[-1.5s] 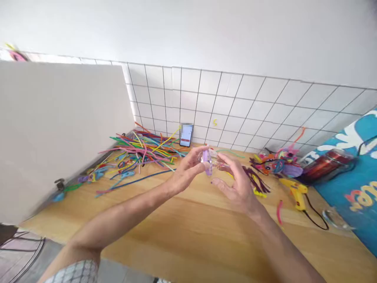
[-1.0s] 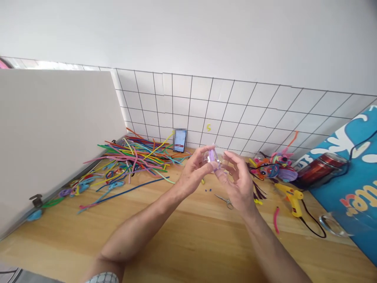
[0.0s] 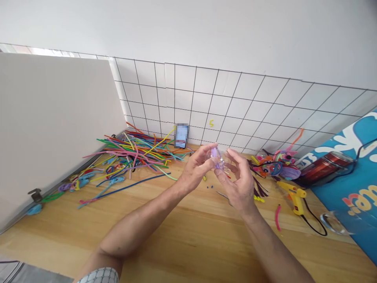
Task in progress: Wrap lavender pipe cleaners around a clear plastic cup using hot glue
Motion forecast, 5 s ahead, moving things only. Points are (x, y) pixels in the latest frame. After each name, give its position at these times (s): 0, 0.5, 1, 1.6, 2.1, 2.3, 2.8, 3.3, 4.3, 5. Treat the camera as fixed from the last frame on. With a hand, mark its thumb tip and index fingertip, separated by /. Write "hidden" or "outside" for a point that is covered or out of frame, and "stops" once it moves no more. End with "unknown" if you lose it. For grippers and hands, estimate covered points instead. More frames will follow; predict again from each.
left hand: (220, 158)/(219, 146) (220, 159)/(219, 147) (220, 161)/(218, 144) (219, 162)/(216, 143) (219, 162)/(215, 144) (220, 162)/(216, 144) (219, 163)/(215, 144) (222, 164)/(215, 144) (214, 156)/(214, 145) (223, 167)/(219, 147)
right hand: (216, 168)/(227, 150) (214, 168)/(226, 150) (220, 168)/(227, 152) (221, 166)/(219, 160) (221, 166)/(220, 160) (221, 166)/(222, 159) (220, 165)/(221, 160) (217, 167)/(228, 150) (214, 168)/(225, 153) (227, 164)/(227, 151)

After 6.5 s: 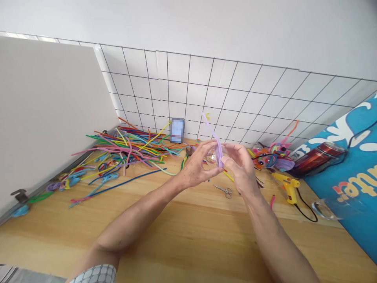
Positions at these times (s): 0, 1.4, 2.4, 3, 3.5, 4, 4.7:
clear plastic cup: (215, 156) (210, 154) (209, 153) (213, 167) stops
lavender pipe cleaner: (218, 145) (207, 146) (209, 146) (222, 160) (225, 156) stops
left hand: (223, 170)/(222, 144) (216, 150)/(212, 146) (218, 155)/(212, 145) (225, 175)/(225, 165) (224, 173)/(227, 160) (224, 174)/(227, 160) (222, 181)/(227, 155)
right hand: (221, 156)/(225, 148) (212, 160)/(217, 148) (213, 160)/(214, 149) (221, 162)/(218, 162) (220, 160)/(221, 158) (219, 160)/(221, 158) (220, 158)/(223, 156)

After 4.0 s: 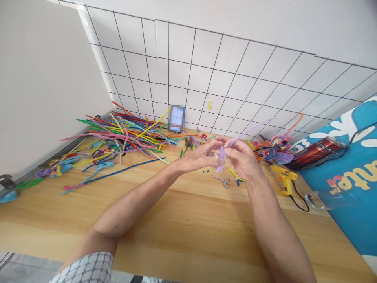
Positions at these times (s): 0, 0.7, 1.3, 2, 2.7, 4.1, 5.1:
clear plastic cup: (216, 156) (216, 158) (218, 156) (216, 152) (212, 150) (210, 188) (205, 190)
lavender pipe cleaner: (227, 146) (226, 146) (226, 146) (215, 145) (212, 148) (211, 176) (206, 178)
left hand: (227, 164)/(231, 150) (224, 171)/(230, 145) (222, 162)/(226, 150) (224, 146)/(218, 143) (216, 135)/(210, 138) (213, 204)/(210, 176) (207, 203)/(206, 178)
right hand: (222, 150)/(224, 148) (223, 148)/(226, 146) (223, 149)/(225, 143) (222, 144)/(225, 137) (215, 151)/(217, 138) (209, 199)/(214, 182) (206, 202)/(209, 183)

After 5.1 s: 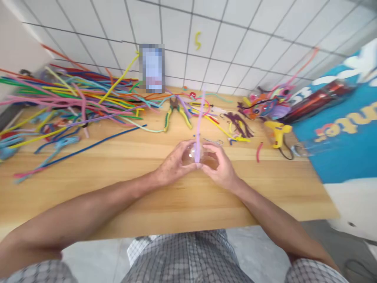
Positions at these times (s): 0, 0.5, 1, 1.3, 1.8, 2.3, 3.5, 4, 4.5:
lavender pipe cleaner: (198, 141) (205, 141) (207, 140) (206, 137) (205, 137) (207, 137) stops
yellow hot glue gun: (278, 131) (279, 130) (280, 119) (241, 140) (236, 147) stops
right hand: (199, 165)/(202, 146) (277, 137)/(286, 134) (257, 130)/(261, 130) (225, 147)/(237, 149) (227, 155)/(233, 157) stops

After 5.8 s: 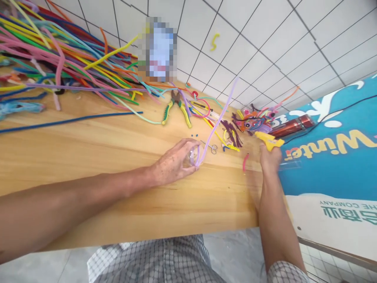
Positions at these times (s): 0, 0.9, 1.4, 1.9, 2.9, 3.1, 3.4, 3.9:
lavender pipe cleaner: (208, 143) (212, 144) (209, 144) (205, 144) (203, 142) (202, 142) stops
yellow hot glue gun: (269, 141) (260, 148) stops
right hand: (259, 144)/(262, 146) (202, 159)/(203, 150) (200, 157)/(202, 151) (199, 157)/(202, 149) (201, 154)/(200, 143) stops

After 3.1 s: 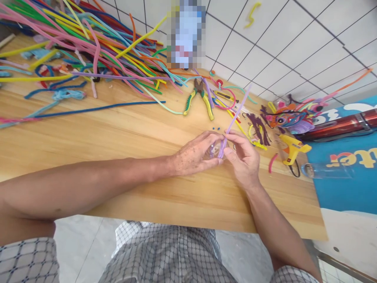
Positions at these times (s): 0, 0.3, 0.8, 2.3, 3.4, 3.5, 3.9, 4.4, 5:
lavender pipe cleaner: (226, 136) (224, 138) (224, 138) (220, 144) (218, 144) (218, 144) (218, 144) (217, 147) (220, 140)
left hand: (222, 162)/(228, 143) (221, 162)/(227, 136) (220, 162)/(228, 138) (221, 161)/(227, 139) (227, 150)/(224, 137) (227, 149)/(224, 137) (226, 146)/(222, 136) (226, 138)/(218, 138) (224, 155)/(225, 135)
right hand: (223, 149)/(224, 137) (223, 148)/(223, 138) (225, 150)/(226, 137) (217, 163)/(219, 139) (213, 161)/(220, 134) (214, 162)/(220, 134) (217, 162)/(221, 135) (219, 160)/(225, 135) (223, 158)/(227, 134)

